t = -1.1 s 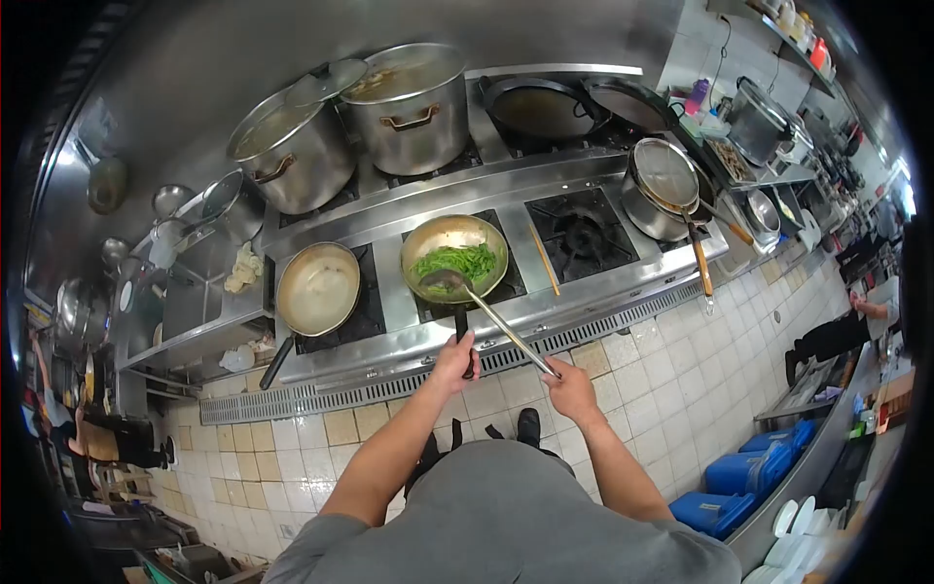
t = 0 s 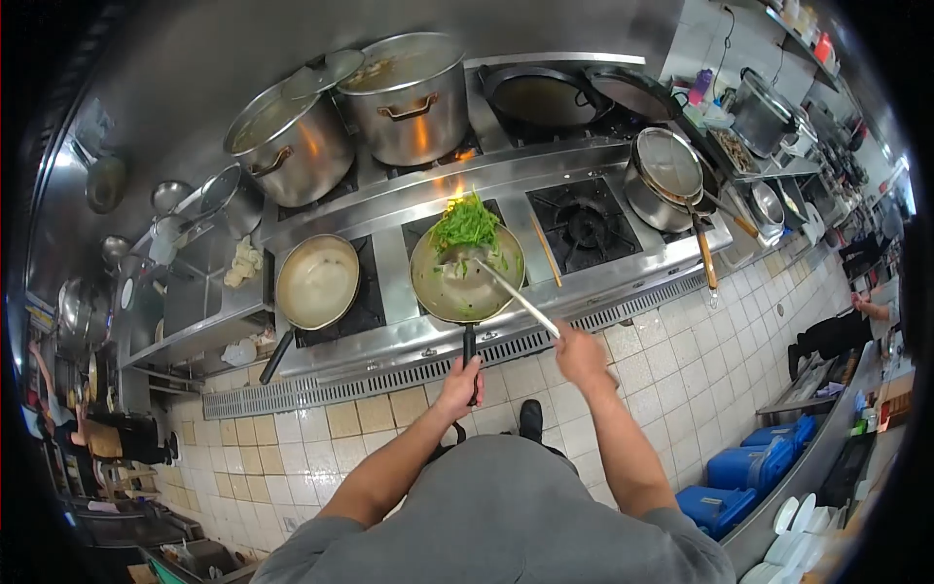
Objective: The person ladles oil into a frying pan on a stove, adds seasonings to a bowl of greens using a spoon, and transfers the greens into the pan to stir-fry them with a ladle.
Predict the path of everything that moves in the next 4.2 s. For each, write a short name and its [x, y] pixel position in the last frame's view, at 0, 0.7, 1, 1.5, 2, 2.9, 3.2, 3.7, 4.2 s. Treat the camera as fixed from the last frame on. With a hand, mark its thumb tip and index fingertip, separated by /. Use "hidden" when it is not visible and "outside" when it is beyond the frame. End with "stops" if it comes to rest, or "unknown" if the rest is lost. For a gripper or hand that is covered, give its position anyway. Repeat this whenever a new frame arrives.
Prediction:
frying pan with black handle: [467, 272] [463, 266] [457, 273] [456, 254] [452, 251] [454, 277] [459, 278] [460, 262] [454, 277]
long metal ladle with wooden grip: [525, 305] [530, 303] [558, 320] [512, 317] [518, 315] [547, 317] [518, 312] [535, 299] [557, 319]
bunch of chopped greens: [466, 226] [456, 228] [456, 266] [456, 251] [453, 255] [457, 278] [454, 242] [457, 265] [454, 276]
right hand: [558, 343]/[558, 324] [559, 338]/[559, 321] [601, 340]/[594, 322] [550, 365]/[552, 346] [559, 355]/[558, 329] [589, 335]/[588, 330] [546, 344]/[549, 336] [563, 326]/[563, 315] [596, 332]/[591, 320]

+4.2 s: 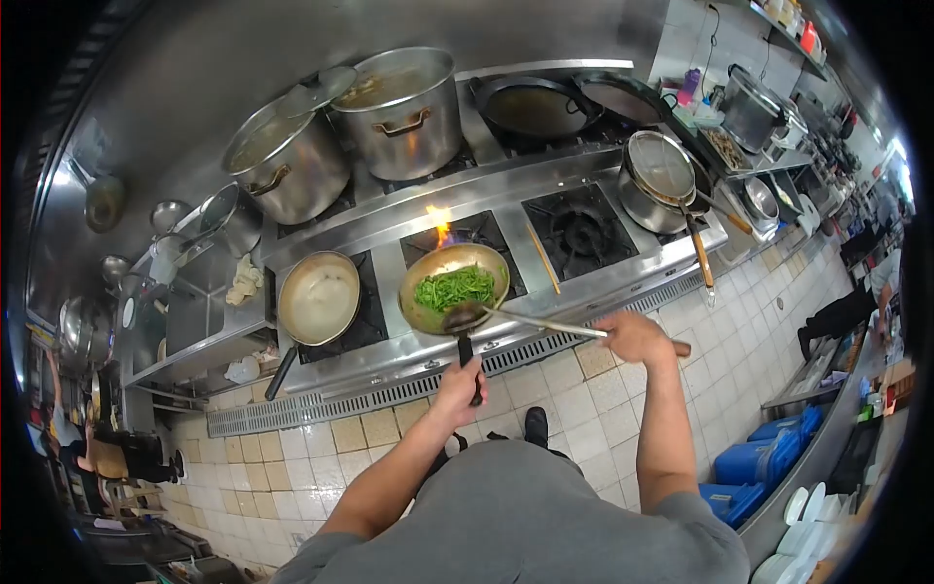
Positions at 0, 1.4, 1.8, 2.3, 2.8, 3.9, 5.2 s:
frying pan with black handle: [454, 289] [452, 259] [450, 259] [448, 260] [452, 264] [450, 265] [463, 286]
long metal ladle with wooden grip: [556, 326] [521, 302] [515, 310] [504, 298] [520, 296] [503, 297] [552, 319]
bunch of chopped greens: [454, 288] [458, 274] [455, 275] [453, 275] [457, 285] [447, 267] [467, 290]
left hand: [480, 355]/[480, 367] [467, 343]/[472, 344] [478, 339]/[478, 344] [477, 342]/[478, 347] [475, 331]/[477, 340] [470, 344]/[472, 349] [477, 351]/[478, 361]
right hand: [595, 336]/[590, 324] [557, 345]/[557, 329] [531, 351]/[533, 337] [511, 335]/[518, 315] [557, 330]/[553, 312] [514, 324]/[517, 316] [593, 333]/[589, 326]

